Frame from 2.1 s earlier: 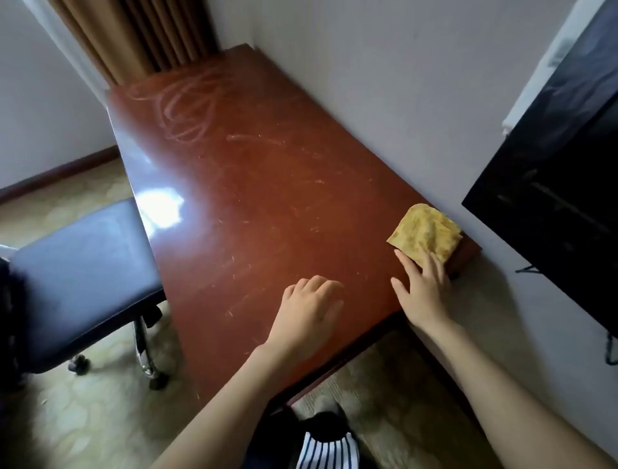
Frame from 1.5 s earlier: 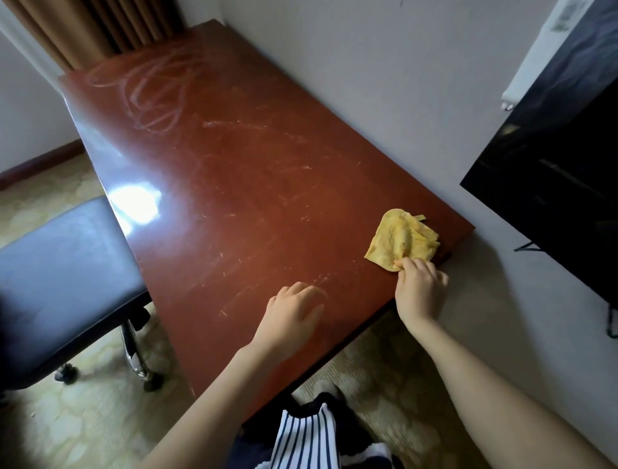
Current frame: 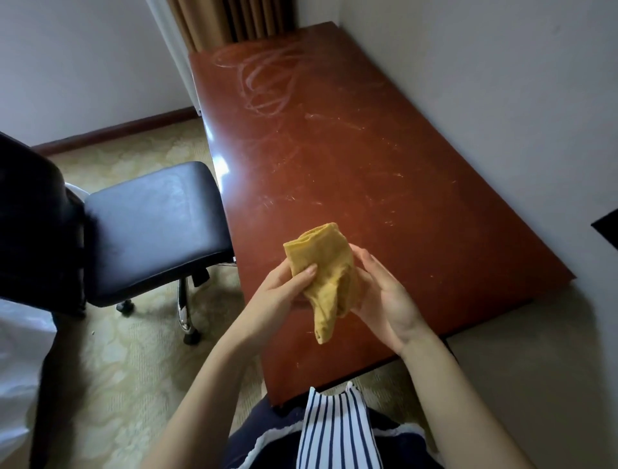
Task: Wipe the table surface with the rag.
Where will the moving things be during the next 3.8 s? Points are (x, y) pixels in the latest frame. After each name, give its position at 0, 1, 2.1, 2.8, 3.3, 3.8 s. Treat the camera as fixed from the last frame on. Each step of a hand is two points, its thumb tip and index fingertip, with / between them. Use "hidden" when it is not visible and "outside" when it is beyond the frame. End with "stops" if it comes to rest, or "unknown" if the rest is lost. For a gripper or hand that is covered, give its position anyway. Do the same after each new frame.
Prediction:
yellow rag: (325, 276) (309, 323) (388, 270) (308, 307) (411, 290) (373, 251)
left hand: (317, 267)/(331, 256) (305, 324)/(317, 316) (284, 368)/(256, 310) (290, 399)/(257, 314) stops
right hand: (358, 252)/(338, 248) (315, 337)/(306, 301) (405, 302)/(388, 282) (323, 333)/(307, 319) (436, 309)/(415, 297) (370, 267)/(362, 257)

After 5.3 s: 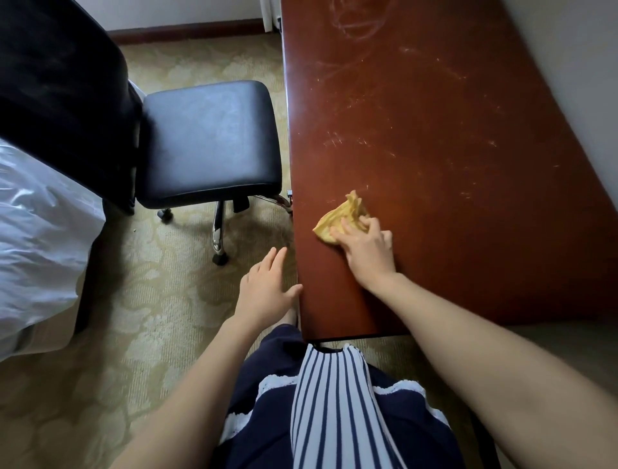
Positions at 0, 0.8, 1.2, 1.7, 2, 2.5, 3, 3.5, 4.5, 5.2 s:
yellow rag: (342, 219) (412, 260) (394, 189) (334, 255) (372, 296) (501, 251) (448, 207) (438, 263) (450, 205) (575, 193)
left hand: (302, 281)/(282, 242) (319, 264)/(315, 230) (301, 264)/(315, 229) (298, 260)/(313, 228) (335, 258)/(329, 222) (347, 259)/(346, 226) (351, 231)/(354, 215) (396, 231)/(408, 195) (405, 232)/(416, 199) (405, 234)/(417, 199)
right hand: (345, 236)/(329, 226) (447, 292)/(412, 272) (380, 213)/(379, 195) (337, 292)/(328, 273) (396, 330)/(374, 315) (514, 286)/(496, 265) (430, 221)/(433, 212) (457, 284)/(435, 277) (452, 232)/(441, 213) (563, 211)/(555, 199)

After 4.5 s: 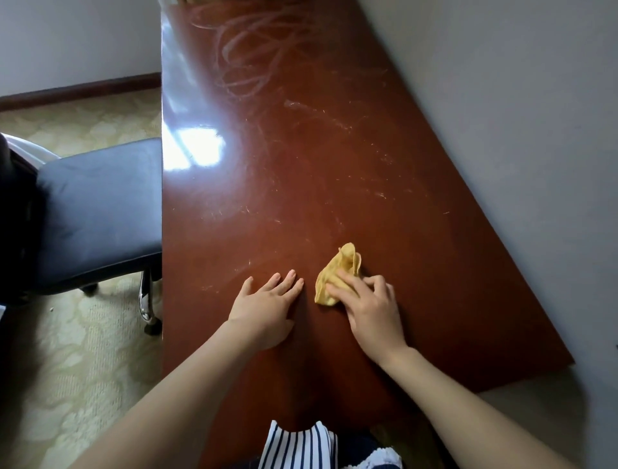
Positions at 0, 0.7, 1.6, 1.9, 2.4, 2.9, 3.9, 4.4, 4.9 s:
yellow rag: (339, 276) (465, 243) (377, 280) (476, 261) (446, 208) (356, 313) (449, 271) (409, 361) (519, 298)
left hand: (292, 315)/(304, 272) (293, 317)/(304, 272) (292, 311)/(303, 271) (294, 312)/(305, 271) (290, 313)/(302, 271) (304, 319)/(301, 271) (312, 355)/(304, 274) (306, 355)/(304, 281) (286, 381)/(277, 306)
right hand: (346, 305)/(329, 287) (458, 264)/(450, 250) (395, 323)/(368, 293) (479, 299)/(462, 272) (438, 232)/(427, 207) (368, 345)/(344, 327) (450, 298)/(428, 266) (434, 394)/(400, 371) (508, 316)/(500, 292)

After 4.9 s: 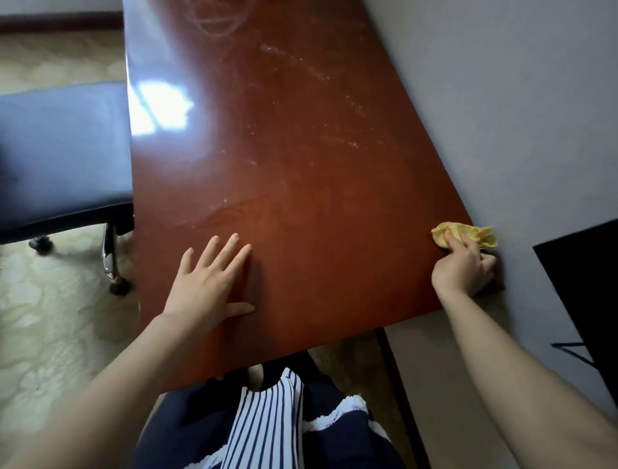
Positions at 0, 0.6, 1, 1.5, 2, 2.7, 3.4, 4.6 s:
yellow rag: (464, 236) (233, 271) (153, 311) (137, 213) (133, 118) (200, 197) (231, 152) (322, 182)
left hand: (257, 304)/(249, 237) (77, 339)/(76, 267) (9, 349)/(12, 275) (66, 238)/(84, 184) (92, 152)/(110, 111) (133, 161)/(182, 130) (147, 147)/(186, 135) (182, 141)/(218, 139)
right hand: (453, 252)/(448, 233) (233, 297)/(220, 268) (157, 347)/(136, 320) (139, 233)/(127, 230) (132, 134)/(121, 122) (170, 221)/(198, 188) (217, 170)/(231, 144) (306, 191)/(319, 176)

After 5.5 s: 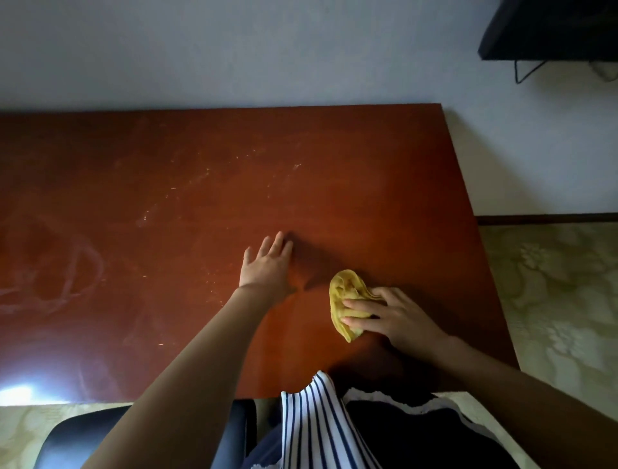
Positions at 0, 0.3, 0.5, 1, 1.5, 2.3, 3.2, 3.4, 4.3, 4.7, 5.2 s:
yellow rag: (351, 303) (345, 236) (335, 194) (306, 149) (311, 217) (370, 157) (339, 177) (341, 232) (423, 102) (329, 104) (310, 131)
left hand: (301, 283)/(290, 233) (306, 274)/(272, 210) (306, 274)/(271, 213) (304, 272)/(270, 210) (301, 275)/(272, 211) (315, 248)/(317, 175) stops
right hand: (387, 319)/(350, 321) (376, 249)/(340, 247) (357, 209)/(325, 201) (313, 168)/(291, 153) (328, 234)/(303, 236) (393, 175)/(362, 163) (351, 191)/(330, 194) (369, 255)/(342, 246) (419, 125)/(411, 104) (328, 120)/(316, 107) (320, 147)/(297, 139)

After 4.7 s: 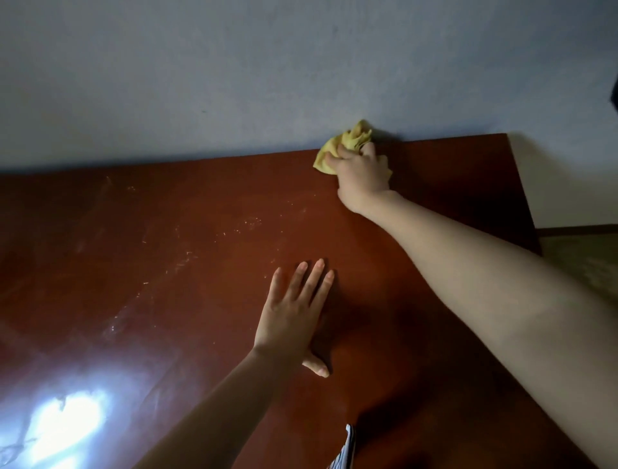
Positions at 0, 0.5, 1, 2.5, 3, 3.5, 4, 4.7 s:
yellow rag: (344, 148) (319, 195) (382, 289) (382, 308) (424, 457) (492, 385) (489, 372) (548, 372)
left hand: (331, 368)/(329, 266) (327, 368)/(329, 265) (328, 370)/(328, 267) (348, 445)/(325, 339) outside/(376, 409) outside/(358, 431) outside/(396, 451) outside/(436, 429)
right hand: (344, 172)/(327, 151) (333, 218)/(302, 204) (397, 347)/(368, 305) (401, 339)/(358, 308) outside/(400, 464) (535, 427)/(478, 396) (481, 393)/(468, 356) (559, 393)/(538, 381)

